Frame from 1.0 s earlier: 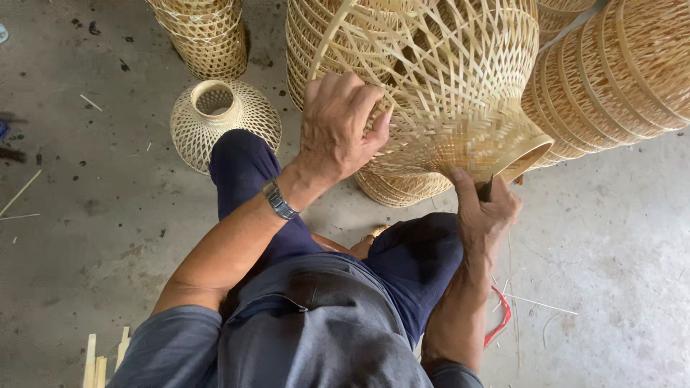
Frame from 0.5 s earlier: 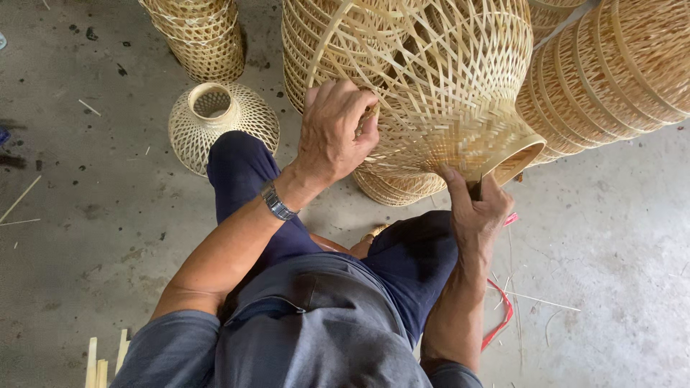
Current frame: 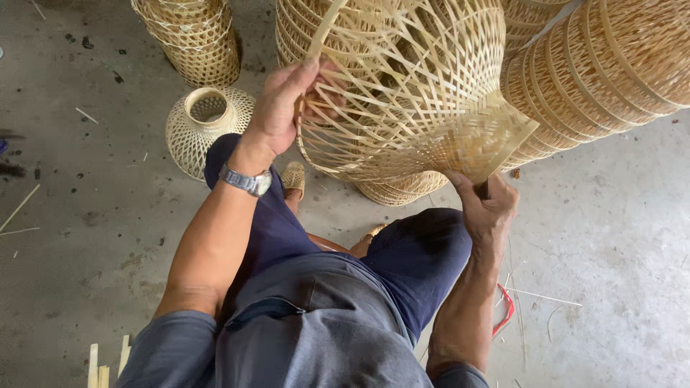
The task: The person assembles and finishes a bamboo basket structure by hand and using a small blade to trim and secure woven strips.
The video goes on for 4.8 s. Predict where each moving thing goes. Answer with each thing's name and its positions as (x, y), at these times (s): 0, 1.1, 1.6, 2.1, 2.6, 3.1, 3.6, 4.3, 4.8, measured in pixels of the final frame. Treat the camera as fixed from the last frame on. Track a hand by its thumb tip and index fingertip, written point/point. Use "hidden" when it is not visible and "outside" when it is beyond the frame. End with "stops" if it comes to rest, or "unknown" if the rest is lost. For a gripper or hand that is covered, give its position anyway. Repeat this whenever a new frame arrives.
woven bamboo vase-shaped basket: (410, 88) (390, 109) (397, 92) (407, 73) (411, 80) (412, 81) (417, 82) (423, 76) (425, 74)
small dark knife: (482, 190) (489, 174) (478, 184) (479, 179) (479, 189) (477, 190) (481, 195) (485, 193) (489, 194)
left hand: (308, 70)/(331, 74) (304, 129)/(350, 126) (282, 56)/(303, 66) (304, 86)/(314, 88) (332, 76)/(332, 64) (339, 81)/(331, 54) (379, 121)/(373, 99) (381, 120)/(379, 92) (382, 111)/(386, 91)
right hand: (454, 171)/(464, 166) (459, 164)/(464, 167) (441, 173)/(457, 158) (478, 141)/(475, 146) (484, 157)/(481, 159) (477, 160)/(478, 155) (479, 162)/(476, 160) (483, 159)/(479, 157) (487, 159)/(485, 157)

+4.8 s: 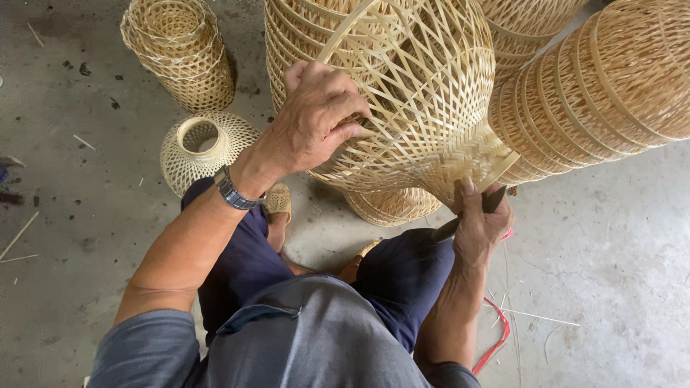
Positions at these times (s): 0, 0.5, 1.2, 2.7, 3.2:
woven bamboo vase-shaped basket: (406, 100) (410, 93) (410, 90) (390, 104) (385, 90)
small dark knife: (472, 213) (474, 211) (470, 212) (470, 183) (465, 183)
left hand: (366, 135)/(368, 117) (331, 90)/(319, 58) (321, 90)/(327, 60) (420, 102)/(402, 97) (258, 48)/(281, 41)
right hand: (469, 180)/(467, 177) (475, 178)/(470, 175) (475, 180)/(470, 178) (451, 165)/(457, 187) (444, 164)/(457, 176)

